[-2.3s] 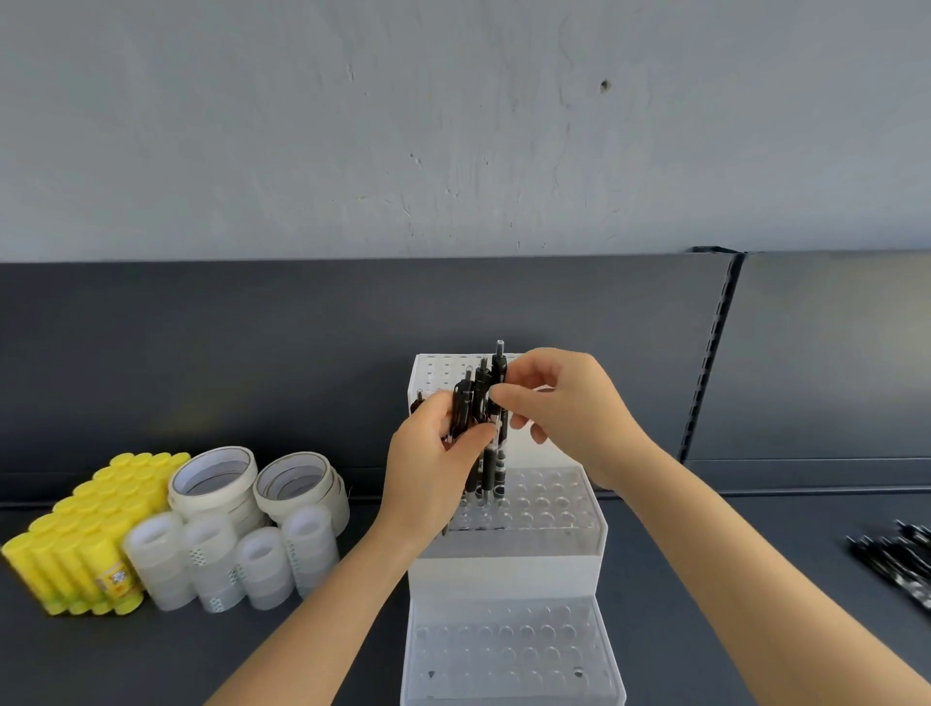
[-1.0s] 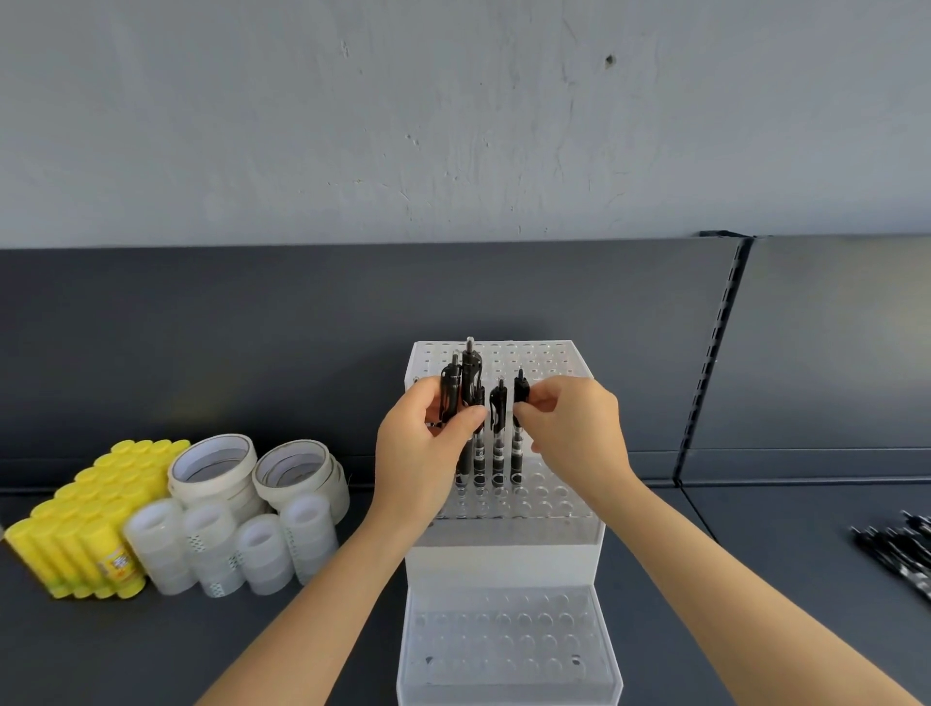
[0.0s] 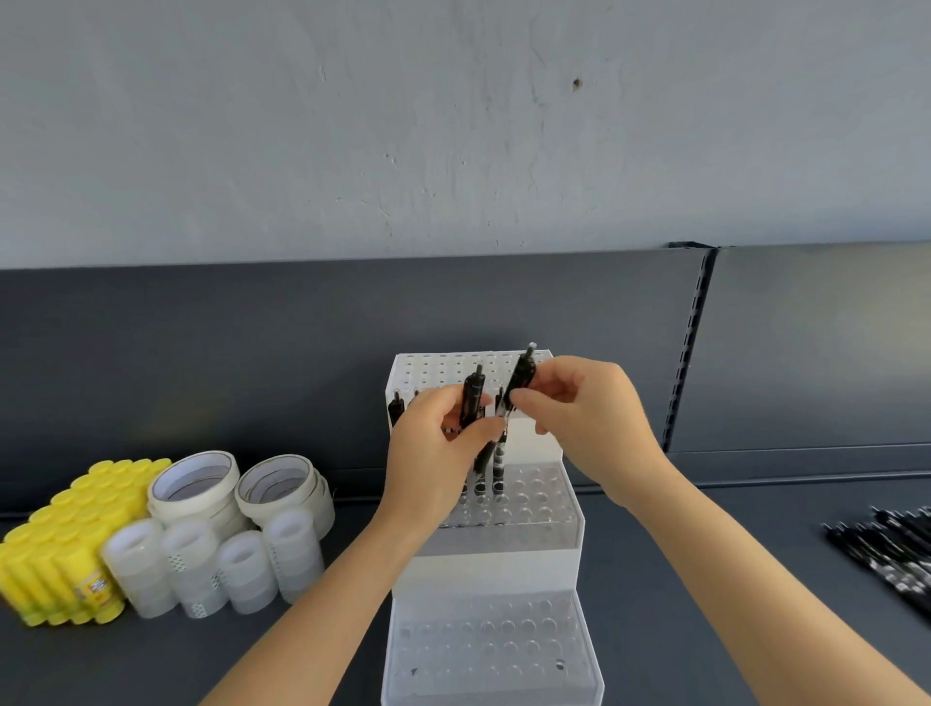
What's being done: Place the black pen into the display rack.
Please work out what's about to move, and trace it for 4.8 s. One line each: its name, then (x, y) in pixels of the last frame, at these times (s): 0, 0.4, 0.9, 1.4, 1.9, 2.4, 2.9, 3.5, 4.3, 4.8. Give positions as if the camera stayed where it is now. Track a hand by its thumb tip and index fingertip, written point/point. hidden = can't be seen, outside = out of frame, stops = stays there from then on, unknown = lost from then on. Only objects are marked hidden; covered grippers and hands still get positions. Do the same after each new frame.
black click pen: (509, 400) (525, 418) (519, 439) stops
black click pen: (471, 408) (459, 416) (470, 421) (487, 419) (560, 408) (533, 437) (534, 434) (538, 443) stops
left hand: (497, 413)/(494, 400) (486, 410)/(479, 390) (487, 415)/(486, 400) (505, 418)/(491, 405) (538, 431)/(523, 408) (517, 452)/(504, 429) (510, 466)/(501, 451) (522, 491)/(511, 472) (867, 531)/(833, 506) (911, 558)/(875, 546)
right hand: (518, 390)/(513, 395) (533, 395)/(531, 403) (527, 420)/(543, 435) (528, 422)/(530, 423) (564, 365)/(574, 373) (531, 397)/(542, 402) (540, 399)/(543, 398) (584, 442)/(577, 433) (918, 550)/(913, 539) outside

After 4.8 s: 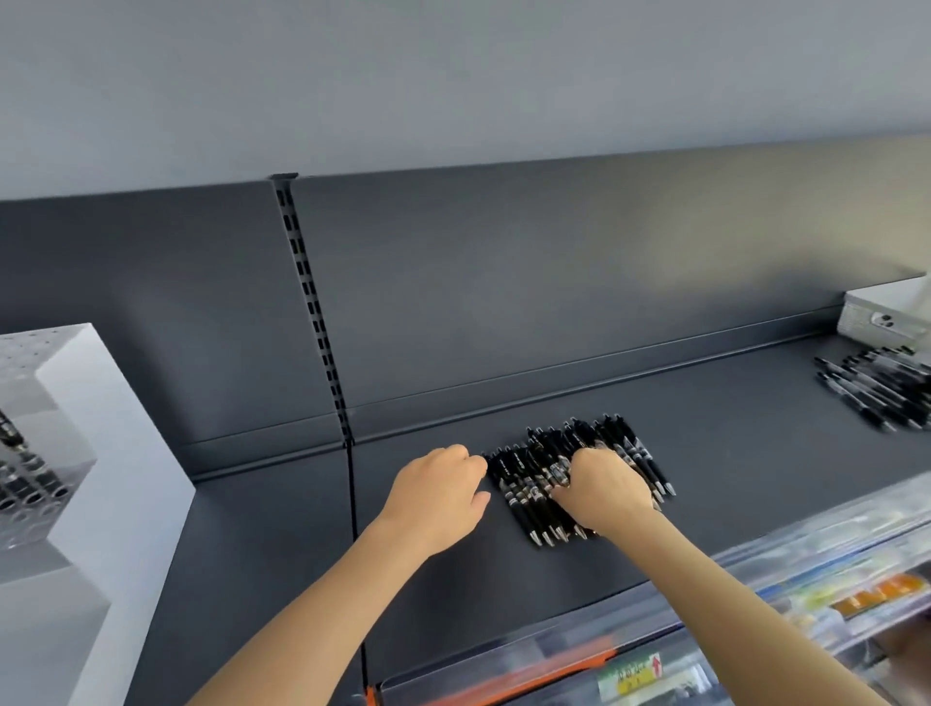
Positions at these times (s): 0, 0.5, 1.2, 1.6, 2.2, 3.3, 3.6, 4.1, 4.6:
pair of black pens: hidden hidden (581, 446) (580, 445) (510, 436) (26, 415) (61, 411) (79, 431) (94, 439)
small bunch of black pens: hidden hidden (511, 498) (495, 480) (434, 440) outside outside outside outside
left hand: (488, 481)/(476, 472) (501, 477)/(486, 477) (526, 491)/(494, 466) (495, 483)/(488, 497) (436, 449)/(427, 472) outside outside outside outside
right hand: (563, 484)/(584, 493) (574, 488)/(585, 487) (582, 474)/(606, 470) (576, 466)/(591, 465) (496, 447)/(503, 455) (13, 417)/(4, 444) (25, 416)/(58, 436) (33, 438)/(73, 449) (34, 452)/(82, 456)

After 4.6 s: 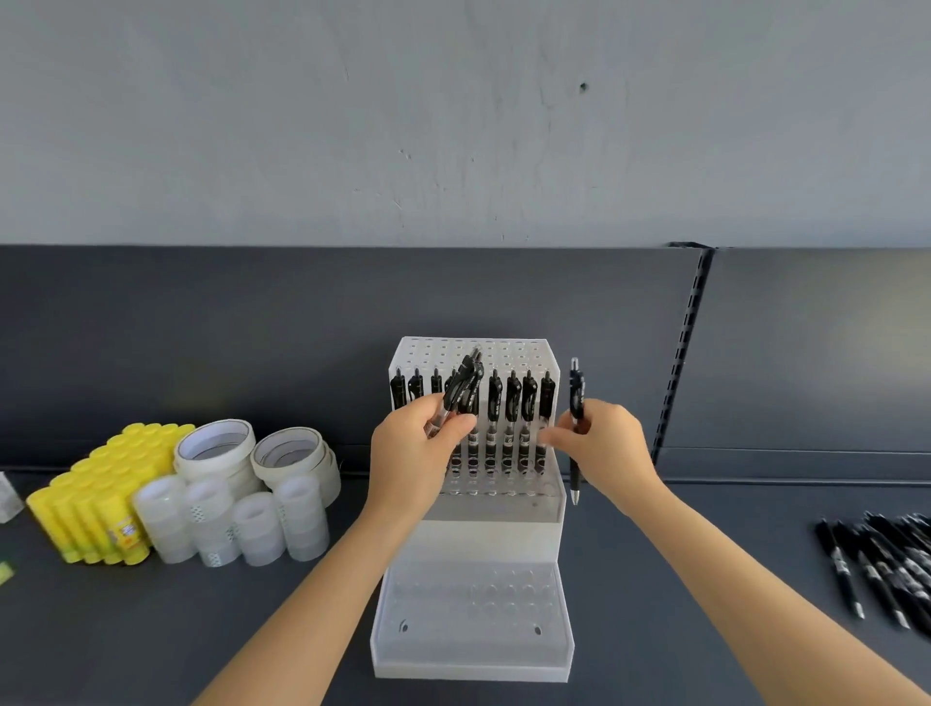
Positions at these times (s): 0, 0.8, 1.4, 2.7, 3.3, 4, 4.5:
pair of black pens: (576, 429) (432, 407) (402, 424) stops
small bunch of black pens: (454, 397) (360, 388) (337, 402) (351, 392) (354, 402) (409, 398) (443, 401)
black click pen: hidden hidden hidden (435, 389) (418, 426) stops
left hand: (466, 409)/(444, 434) (384, 397)/(383, 413) (360, 408)/(356, 426) (355, 399)/(376, 423) (353, 415)/(362, 415) (410, 415)/(418, 404) (412, 443)/(404, 412)
right hand: (539, 429)/(566, 440) (417, 406)/(433, 414) (387, 429)/(421, 438) (440, 367)/(444, 383) (423, 407)/(428, 407) (417, 385)/(420, 395) (448, 369)/(459, 380)

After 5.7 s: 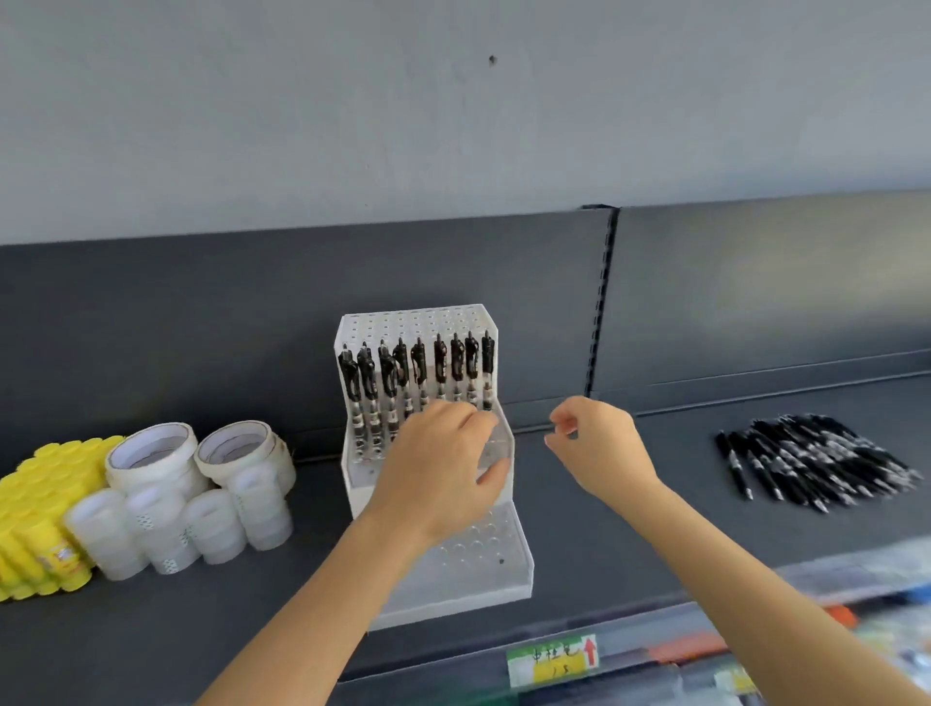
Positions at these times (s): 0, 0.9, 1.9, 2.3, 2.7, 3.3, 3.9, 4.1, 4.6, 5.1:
pair of black pens: hidden hidden hidden (871, 453) (871, 453) (881, 447) (886, 425) (858, 401) (769, 426) (632, 441)
bunch of black pens: hidden hidden (773, 465) (777, 470) (785, 465) (786, 463) (760, 436) (743, 424) (710, 416) (576, 418)
left hand: (502, 458)/(488, 436) (796, 453)/(774, 435) (789, 453)/(754, 445) (784, 465)/(772, 458) (776, 461)/(786, 452) (777, 466)/(784, 452) (756, 449)/(762, 442) (745, 434)/(740, 430) (725, 431)/(723, 436) (603, 440)/(591, 446)
right hand: (560, 433)/(564, 425) (856, 468)/(855, 461) (850, 432)/(848, 430) (853, 431)/(844, 425) (864, 431)/(866, 435) (873, 442)/(902, 426) (878, 421)/(906, 405) (852, 396)/(875, 383) (770, 432)/(775, 428) (641, 453)/(644, 457)

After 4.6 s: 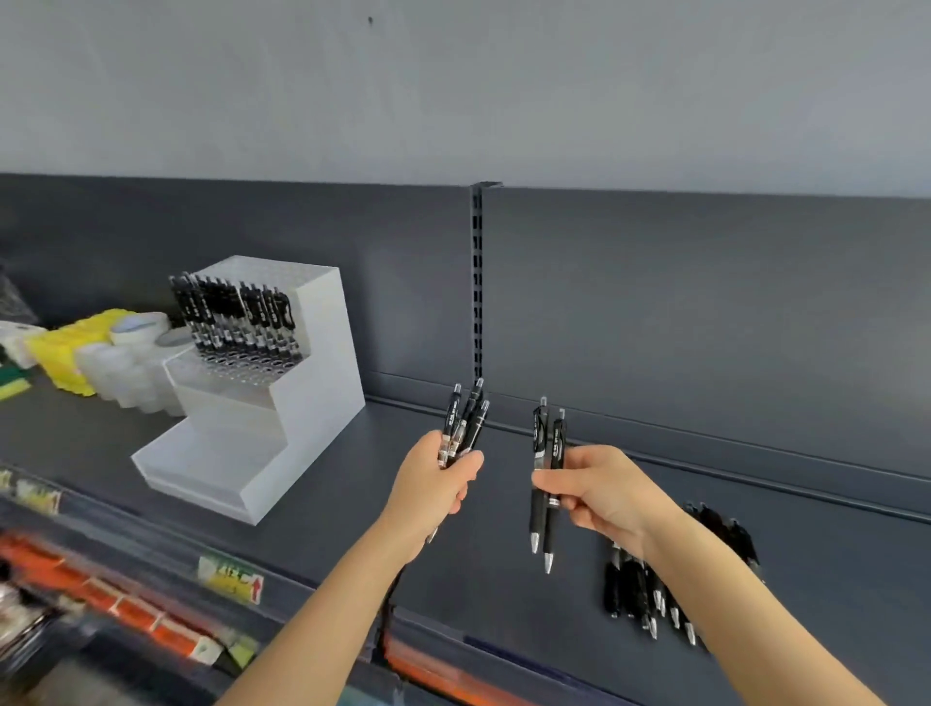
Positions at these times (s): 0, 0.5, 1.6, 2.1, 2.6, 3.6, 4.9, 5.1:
pair of black pens: (547, 480) (312, 420) (204, 298) (214, 320) (219, 325) (133, 311) (133, 311) hidden
bunch of black pens: (458, 437) (238, 373) (122, 290) (114, 277) (110, 274) (141, 279) (140, 282) (156, 286)
black click pen: hidden hidden hidden hidden hidden (103, 275) (116, 307) (116, 307)
left hand: (475, 460)/(464, 463) (267, 403)/(241, 401) (155, 300)/(133, 305) (144, 289)/(124, 293) (141, 288)/(121, 290) (160, 291)/(156, 297) (148, 293)/(149, 308) (164, 297)/(167, 312)
right hand: (532, 485)/(538, 482) (303, 430)/(317, 438) (209, 296)/(217, 299) (221, 321)/(235, 332) (228, 327)/(241, 337) (212, 267)/(206, 268) (202, 293)/(216, 292) (169, 292)/(166, 299)

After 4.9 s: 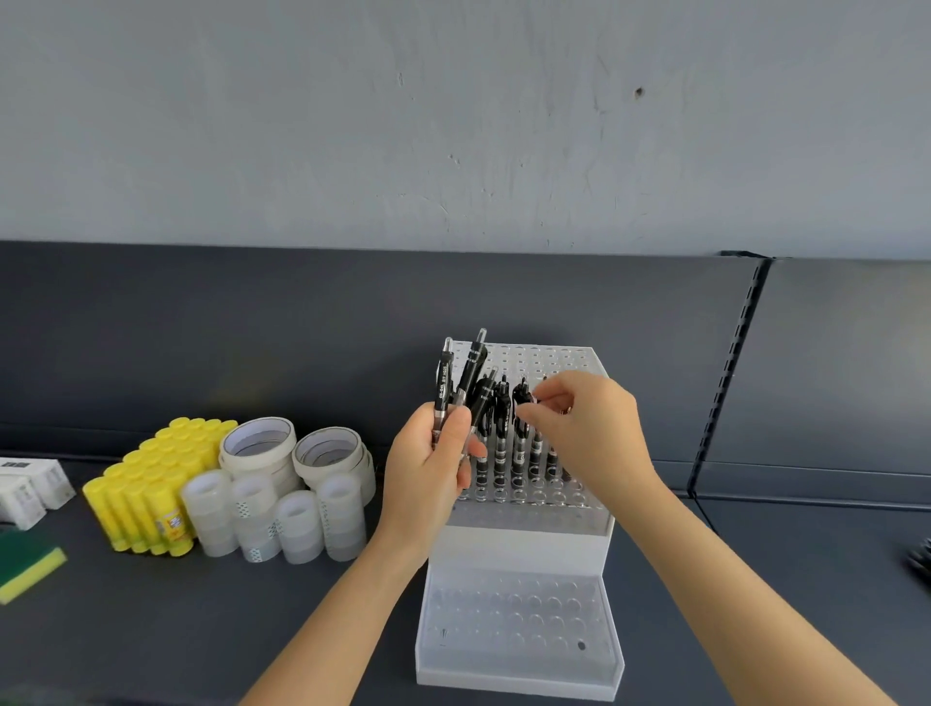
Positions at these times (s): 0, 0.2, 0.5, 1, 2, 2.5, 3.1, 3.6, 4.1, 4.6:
bunch of black pens: (458, 396) (492, 400) (487, 399) (469, 398) (504, 411) (497, 416) (513, 413) (597, 405) (592, 430) (593, 445)
black click pen: hidden (515, 419) (552, 405) (543, 431) (542, 442) stops
black click pen: hidden hidden hidden hidden (585, 394) (561, 435) (562, 443) stops
left hand: (462, 408)/(470, 429) (494, 412)/(505, 432) (489, 413)/(495, 436) (473, 408)/(470, 446) (511, 421)/(503, 458) (504, 425)/(492, 458) (518, 427)/(516, 455) (568, 459)/(563, 444) (548, 472)/(535, 430) (553, 481)/(538, 436)
right hand: (523, 400)/(531, 396) (512, 406)/(519, 417) (569, 370)/(567, 385) (551, 395)/(565, 416) (600, 366)/(600, 378) (568, 402)/(570, 413) (569, 414)/(573, 414) (618, 381)/(606, 387) (599, 399)/(593, 410) (585, 427)/(590, 429)

